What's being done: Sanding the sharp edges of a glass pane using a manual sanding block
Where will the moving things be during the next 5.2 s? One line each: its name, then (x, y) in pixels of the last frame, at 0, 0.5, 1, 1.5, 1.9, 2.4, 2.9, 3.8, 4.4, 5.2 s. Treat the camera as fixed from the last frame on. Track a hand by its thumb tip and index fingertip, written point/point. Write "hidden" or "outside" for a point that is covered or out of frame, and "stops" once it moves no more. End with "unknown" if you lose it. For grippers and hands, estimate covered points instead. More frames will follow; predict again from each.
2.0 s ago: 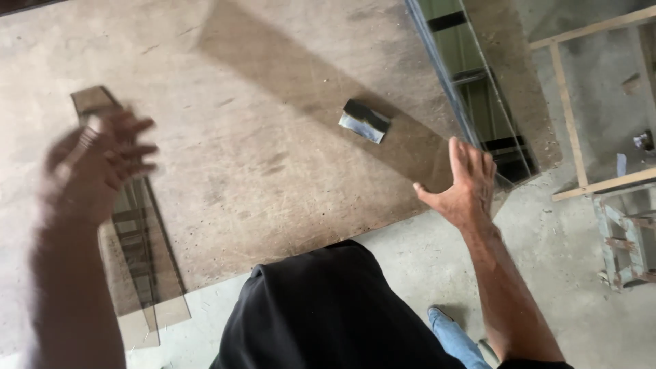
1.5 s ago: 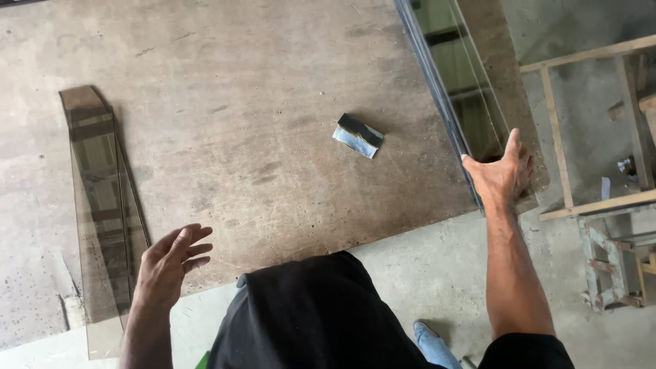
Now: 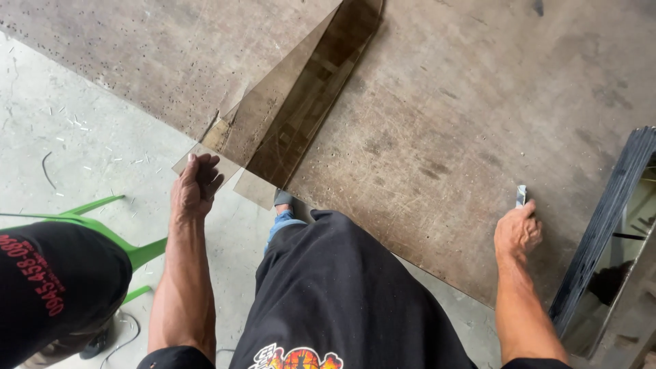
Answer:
tinted glass strip: (277, 97) (365, 119) (401, 141) (402, 134) (396, 133) (408, 135) (403, 129) (429, 135) (432, 152) (437, 160)
sanding block: (522, 197) (527, 197) (521, 138) (515, 131) (511, 131) (419, 108) (302, 90) (352, 101) (442, 151) (523, 182)
left hand: (193, 153)/(208, 157) (262, 122)/(273, 128) (367, 122)/(352, 124) (369, 111)/(362, 119) (354, 111)/(347, 108) (343, 111)/(349, 108) (313, 117)/(309, 96) (338, 117)/(336, 111) (381, 130)/(394, 123) (417, 152)/(430, 145)
right hand: (522, 211)/(531, 205) (516, 205)/(536, 199) (524, 155)/(527, 144) (542, 130)/(509, 129) (509, 142)/(518, 122) (413, 126)/(418, 104) (302, 113)/(300, 79) (375, 123)/(374, 92) (465, 183)/(484, 146) (541, 202)/(539, 183)

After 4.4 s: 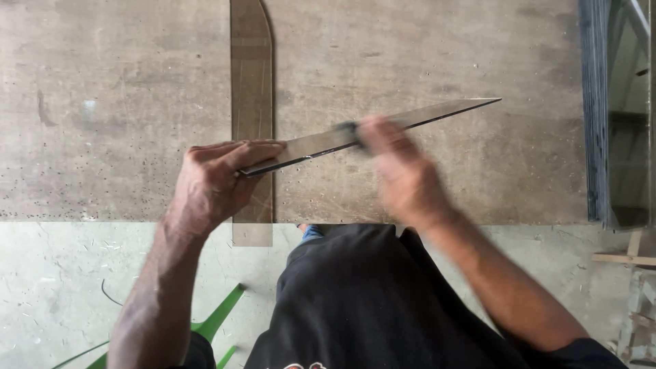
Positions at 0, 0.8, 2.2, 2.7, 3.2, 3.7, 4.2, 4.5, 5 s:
tinted glass strip: (359, 133) (406, 132) (370, 134) (392, 133) (387, 126) (403, 115) (505, 102) (585, 91) (346, 98)
sanding block: (356, 134) (481, 101) (426, 128) (483, 103) (463, 69) (508, 71) (476, 161) (471, 160) (361, 59)
left hand: (274, 159)/(279, 148) (309, 163)/(314, 153) (268, 146)/(270, 139) (287, 161)/(293, 145) (293, 147)/(298, 147) (308, 122)/(311, 119) unknown
right hand: (389, 152)/(371, 121) (496, 115)/(486, 96) (438, 148)/(438, 126) (493, 118)/(489, 100) (461, 91)/(462, 63) (509, 88)/(505, 70) (487, 156)/(482, 151) (481, 152)/(476, 148) (374, 70)/(358, 52)

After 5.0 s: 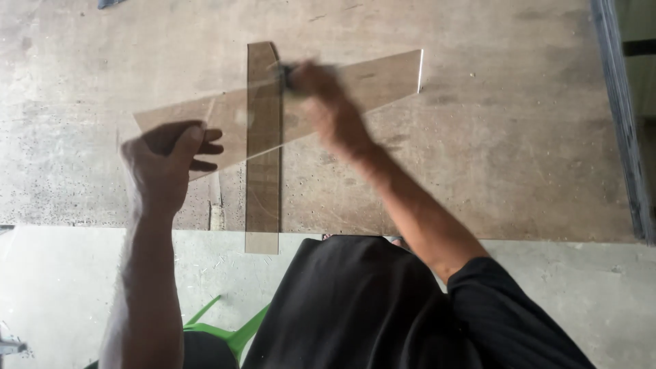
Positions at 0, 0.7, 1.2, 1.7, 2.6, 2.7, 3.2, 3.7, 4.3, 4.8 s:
tinted glass strip: (287, 111) (285, 121) (264, 147) (249, 164) (255, 176) (270, 173) (306, 162) (299, 162) (252, 171) (280, 158)
sanding block: (295, 78) (359, 60) (208, 143) (169, 193) (247, 189) (281, 173) (425, 86) (365, 124) (221, 189) (267, 187)
left hand: (199, 128)/(206, 126) (196, 150)/(201, 147) (200, 182)/(207, 183) (202, 197)/(206, 191) (209, 207)/(212, 201) (213, 207)/(216, 200) (231, 206)/(231, 199) (231, 200)/(228, 196) (214, 194)/(209, 188) (223, 189)/(217, 183)
right hand: (306, 85)/(294, 72) (363, 69)/(352, 61) (234, 155)/(220, 136) (203, 192)/(176, 181) (275, 197)/(254, 180) (308, 182)/(288, 165) (442, 101)/(429, 84) (384, 138)/(365, 117) (261, 204)/(219, 195) (306, 193)/(280, 174)

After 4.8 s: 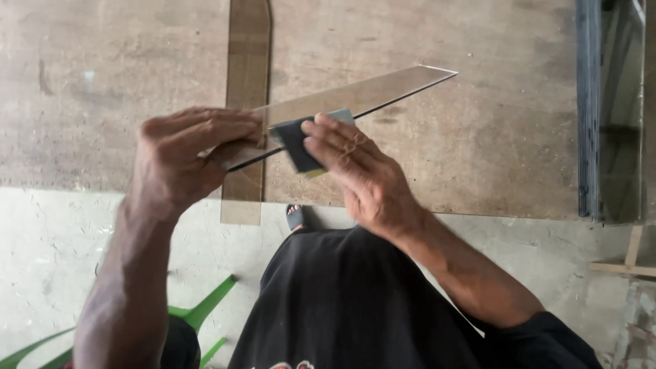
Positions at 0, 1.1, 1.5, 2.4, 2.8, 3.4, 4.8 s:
tinted glass strip: (333, 108) (340, 81) (333, 80) (312, 57) (356, 79) outside hidden
sanding block: (310, 141) (320, 90) (256, 104) (469, 110) (475, 114) stops
left hand: (258, 139)/(254, 130) (254, 103)/(248, 94) (239, 101)/(238, 94) (225, 56)/(237, 72) unknown
right hand: (349, 152)/(327, 127) (344, 113)/(341, 75) (302, 117)/(279, 90) (440, 118)/(469, 87) (446, 114)/(500, 50) (604, 153)/outside unknown

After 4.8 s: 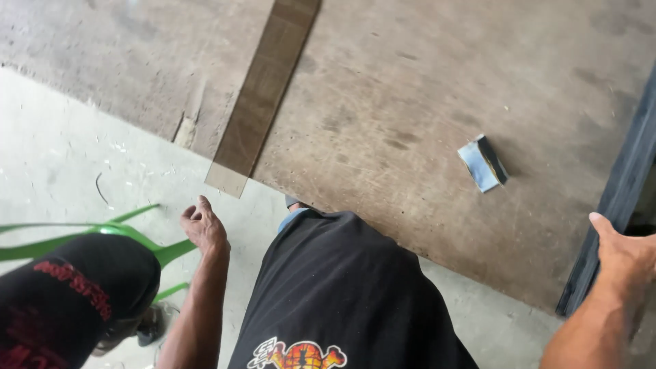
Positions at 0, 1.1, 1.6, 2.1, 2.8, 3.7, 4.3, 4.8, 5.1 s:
tinted glass strip with curved tip: (264, 87) (220, 82) (307, 96) (312, 82) (320, 92) (302, 98) (322, 104) (413, 46) (377, 47)
sanding block: (483, 163) (495, 163) (411, 50) (461, 43) (306, 61) (291, 66) (535, 115) (461, 174) (457, 183)
left hand: (202, 196)/(199, 207) (149, 144)/(155, 134) (205, 101)/(215, 93) (215, 82)/(227, 79) (219, 99)/(225, 98) (209, 115)/(221, 109) (206, 112)/(213, 81) outside/(434, 29) unknown

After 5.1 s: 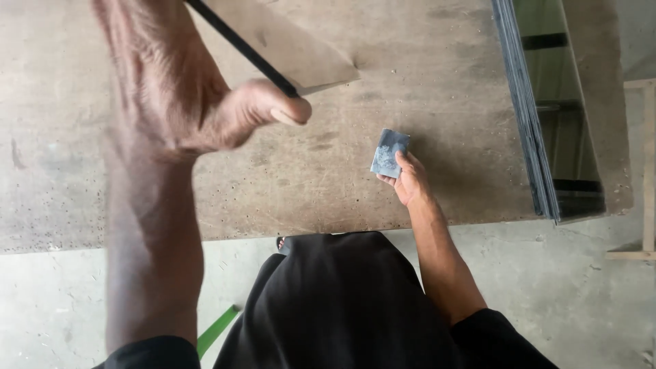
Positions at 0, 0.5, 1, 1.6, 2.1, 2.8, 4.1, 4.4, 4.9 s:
tinted glass strip with curved tip: (174, 94) (166, 111) (167, 154) (177, 146) (187, 138) (185, 140) (142, 173) (149, 173) outside
sanding block: (390, 153) (339, 76) (70, 198) (177, 104) (230, 67) (212, 85) (163, 146) (144, 165) (35, 251)
right hand: (397, 150)/(390, 148) (350, 87)/(354, 102) (109, 200)/(65, 199) (195, 112)/(177, 103) (238, 61)/(222, 65) (236, 94)/(208, 81) (193, 154)/(163, 145) (167, 176)/(131, 165) (57, 242)/(35, 254)

